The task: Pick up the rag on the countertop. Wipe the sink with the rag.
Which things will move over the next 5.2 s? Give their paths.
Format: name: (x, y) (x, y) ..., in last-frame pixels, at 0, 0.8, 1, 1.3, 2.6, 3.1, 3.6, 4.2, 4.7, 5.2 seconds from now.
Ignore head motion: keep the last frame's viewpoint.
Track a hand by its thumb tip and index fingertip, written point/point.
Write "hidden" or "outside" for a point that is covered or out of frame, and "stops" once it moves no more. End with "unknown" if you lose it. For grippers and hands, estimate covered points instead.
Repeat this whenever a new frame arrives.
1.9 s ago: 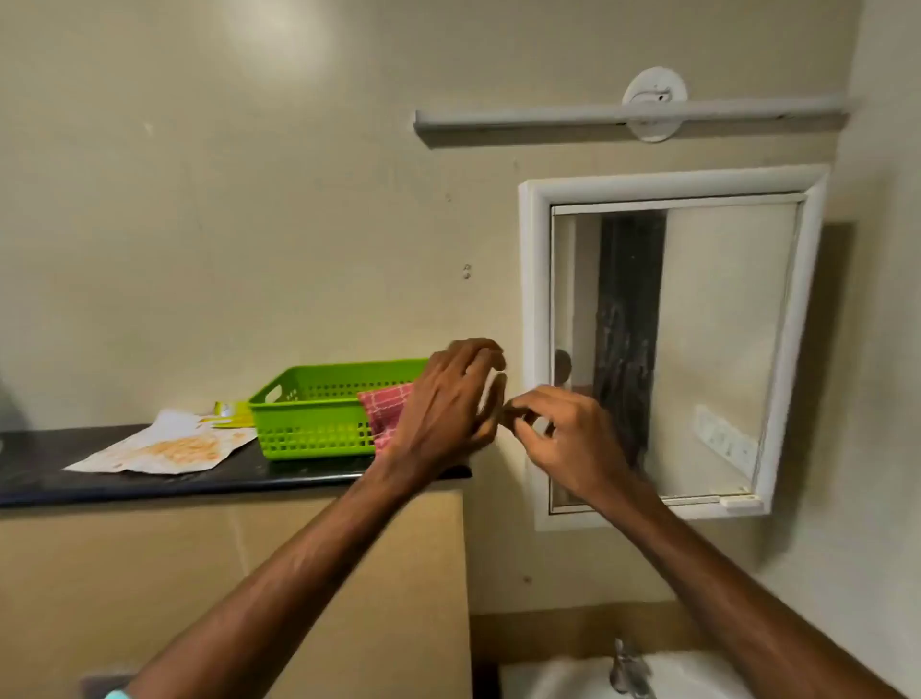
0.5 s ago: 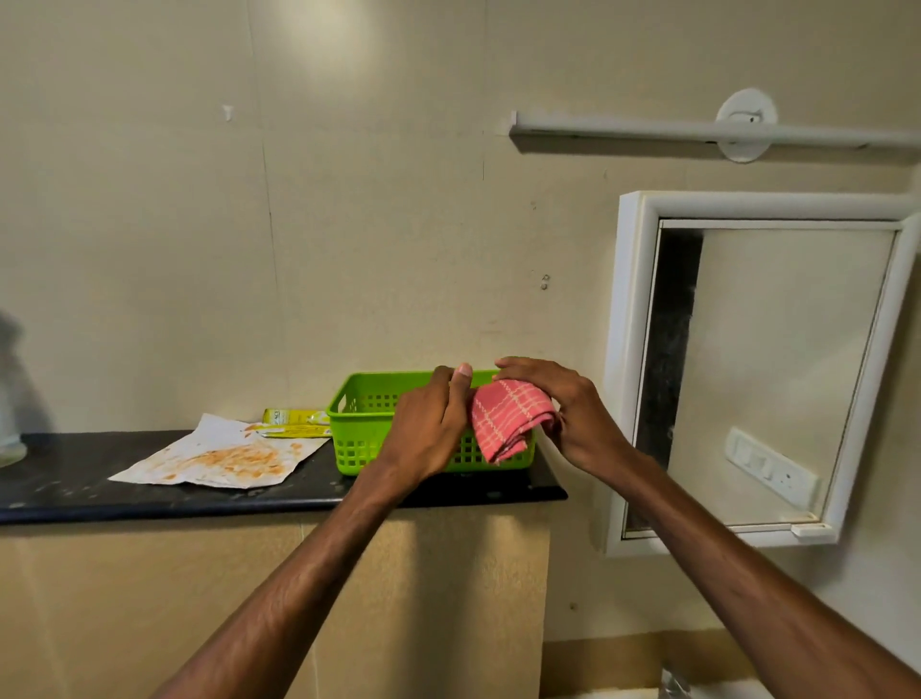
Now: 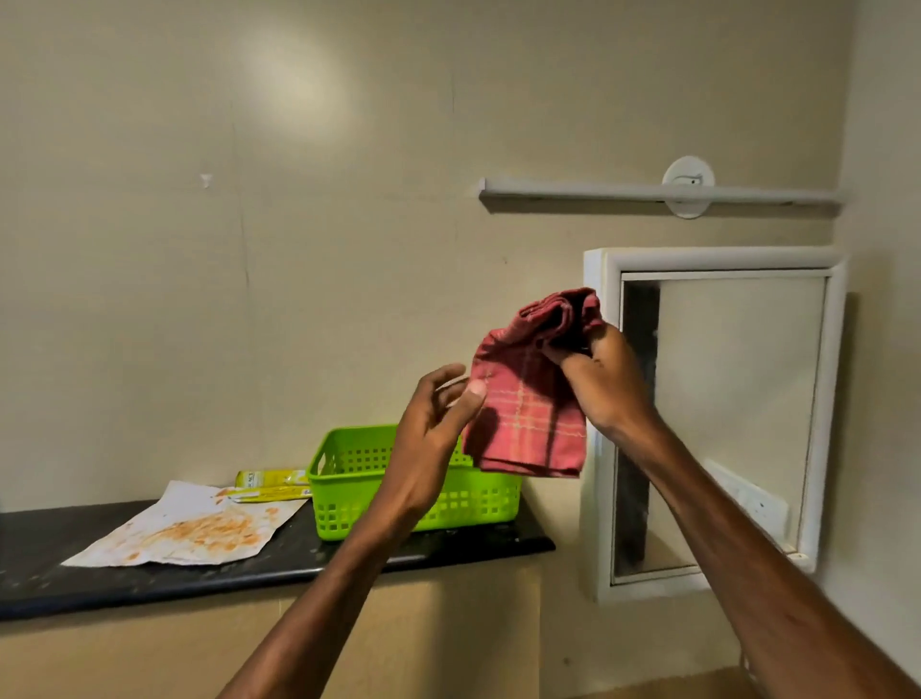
red checkered rag: (532, 389) (669, 580) (667, 563) (671, 598) (740, 528) (745, 496) outside outside outside outside
left hand: (479, 393)/(472, 373) (667, 628)/(661, 624) (641, 599)/(629, 580) (617, 595)/(629, 600) (672, 470)/(685, 500) (670, 454)/(675, 459) outside outside outside outside
right hand: (537, 340)/(535, 333) (667, 516)/(660, 503) (700, 514)/(692, 502) (700, 540)/(696, 518) (732, 515)/(713, 500) (723, 502)/(719, 472) outside outside outside outside

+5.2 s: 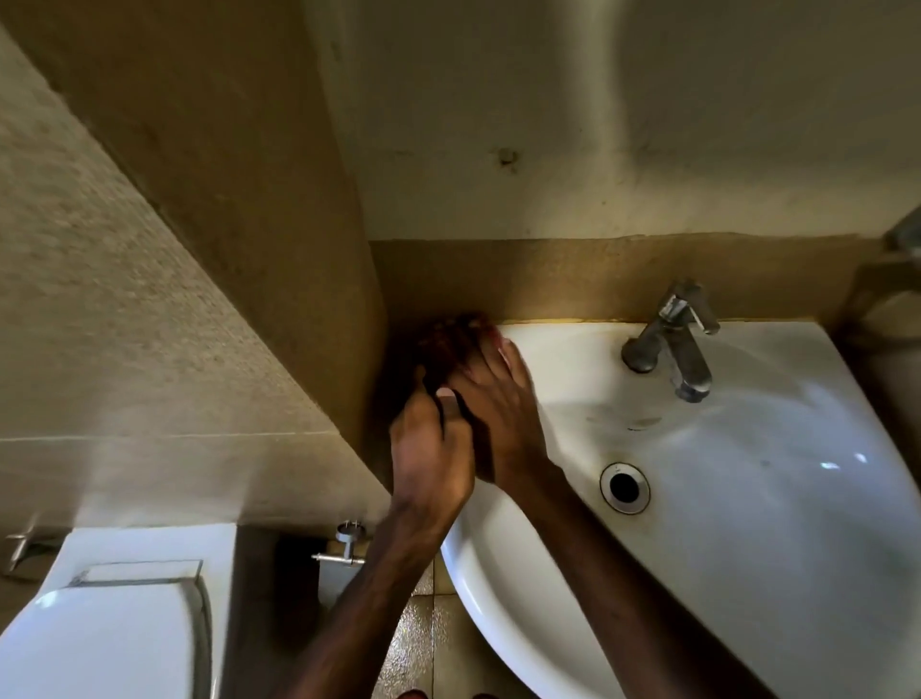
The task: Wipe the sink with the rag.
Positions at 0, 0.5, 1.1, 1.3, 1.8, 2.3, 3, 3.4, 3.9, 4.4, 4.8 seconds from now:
red checkered rag: (463, 350) (500, 363) (558, 355) (573, 361) (578, 382) (571, 399) (449, 504) (479, 575) (521, 428) (554, 475) (561, 478)
left hand: (441, 392)/(428, 362) (480, 374)/(455, 335) (469, 395)/(464, 348) (479, 393)/(465, 353) (488, 395)/(472, 359) (469, 407)/(468, 359) (458, 406)/(466, 360) (458, 424)/(471, 371) (475, 424)/(479, 392) (476, 431)/(481, 377) (487, 431)/(489, 375)
right hand: (443, 392)/(439, 343) (471, 408)/(482, 353) (544, 374)/(563, 335) (560, 380)/(581, 339) (568, 394)/(594, 358) (561, 406)/(588, 378) (421, 503)/(428, 446) (473, 605)/(485, 523) (491, 429)/(545, 420) (512, 478)/(547, 439) (550, 504)/(562, 453)

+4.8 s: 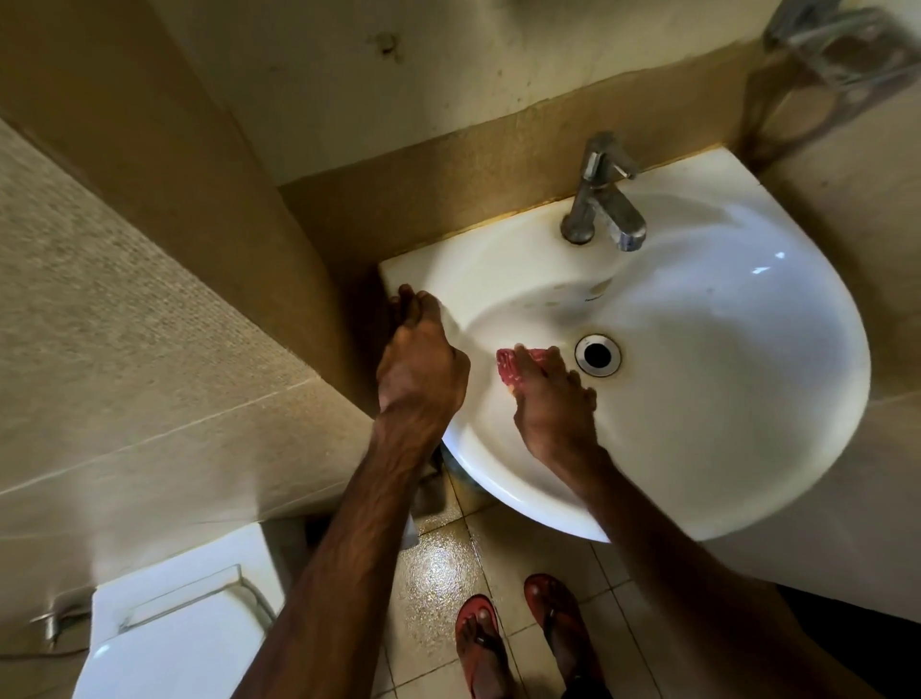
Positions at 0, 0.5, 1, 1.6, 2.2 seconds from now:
red checkered rag: (527, 370) (562, 246) (506, 254) (484, 244) (488, 244)
left hand: (444, 349)/(429, 297) (434, 337)/(434, 297) (408, 292)/(374, 272) (393, 275)/(382, 268) (403, 280)/(389, 267)
right hand: (524, 396)/(522, 349) (564, 271)/(547, 229) (503, 276)/(475, 262) (488, 256)/(463, 247) (484, 258)/(464, 250)

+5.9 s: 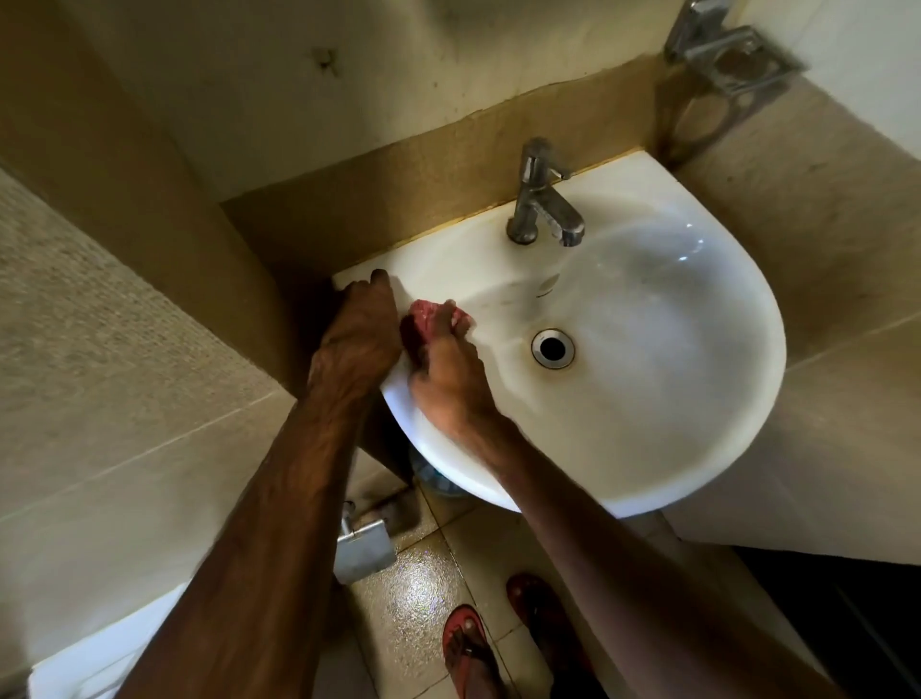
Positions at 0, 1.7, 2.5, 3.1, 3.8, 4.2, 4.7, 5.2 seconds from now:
red checkered rag: (436, 323) (409, 463) (428, 389) (468, 427) (492, 415) (491, 443) (421, 376) (470, 491)
left hand: (378, 326)/(377, 280) (372, 309)/(371, 324) (393, 348)/(377, 312) (393, 359)/(379, 309) (396, 358)/(386, 308) (393, 360)/(381, 310) (384, 351)/(383, 328) (436, 392)/(448, 352)
right hand: (411, 365)/(442, 312) (406, 507)/(375, 441) (403, 411)/(410, 373) (458, 439)/(442, 394) (479, 432)/(459, 394) (492, 453)/(466, 440) (383, 432)/(379, 397) (477, 520)/(452, 460)

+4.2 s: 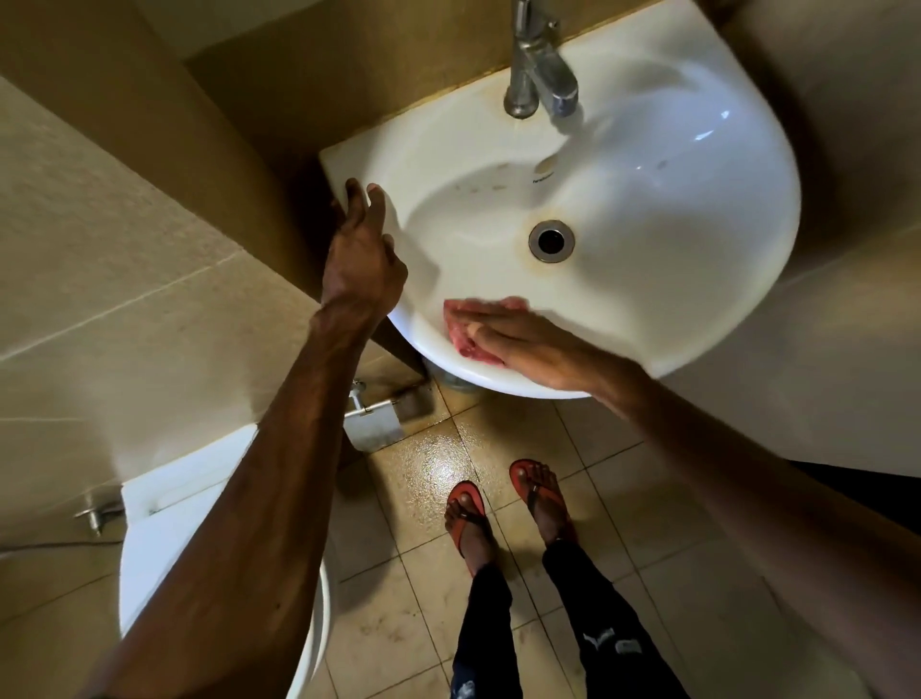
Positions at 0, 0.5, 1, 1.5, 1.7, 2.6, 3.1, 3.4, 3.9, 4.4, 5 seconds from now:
red checkered rag: (478, 324) (413, 254) (450, 364) (526, 286) (541, 266) (562, 290) (500, 370) (545, 375) (584, 368) (648, 347) (570, 273)
left hand: (385, 236)/(374, 183) (373, 225)/(375, 203) (421, 268)/(438, 229) (461, 307)/(465, 286) (464, 311)/(464, 293) (470, 310)/(464, 301) (465, 314)/(468, 306) (474, 324)/(475, 310) (506, 330)/(500, 307) (524, 321)/(516, 309) (514, 306)/(514, 301)
right hand: (476, 332)/(455, 320) (374, 306)/(373, 274) (454, 389)/(435, 335) (512, 297)/(513, 260) (516, 280)/(524, 242) (544, 299)/(542, 275) (514, 394)/(501, 335) (557, 394)/(540, 344) (581, 404)/(562, 351) (645, 390)/(613, 308) (551, 308)/(544, 264)

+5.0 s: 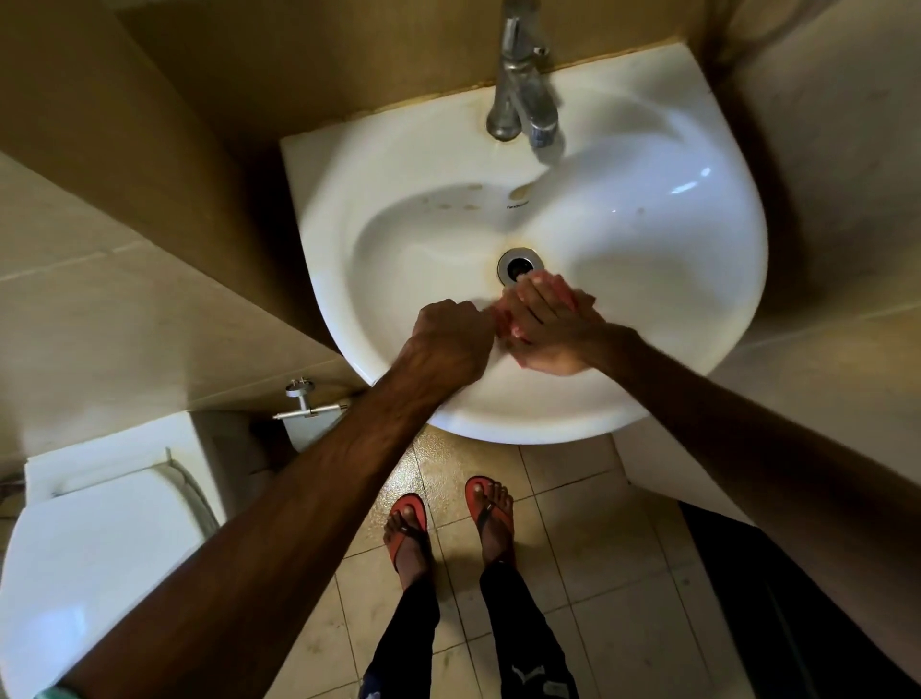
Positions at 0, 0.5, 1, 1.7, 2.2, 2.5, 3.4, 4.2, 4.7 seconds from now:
red checkered rag: (532, 306) (556, 366) (569, 315) (652, 363) (681, 376) (727, 324) (717, 313) (584, 269) (608, 299)
left hand: (467, 334)/(469, 328) (455, 342)/(463, 334) (470, 347)/(466, 344) (529, 367)/(495, 358) (534, 368)/(505, 347) (537, 367)/(515, 339) (535, 364)/(514, 340) (532, 350)/(511, 329) (529, 341)/(526, 329)
right hand: (507, 339)/(509, 292) (549, 394)/(531, 363) (543, 341)/(538, 320) (627, 384)/(651, 348) (637, 375)/(717, 365) (694, 340)/(776, 308) (667, 343)/(693, 280) (560, 303)/(544, 264) (579, 332)/(560, 302)

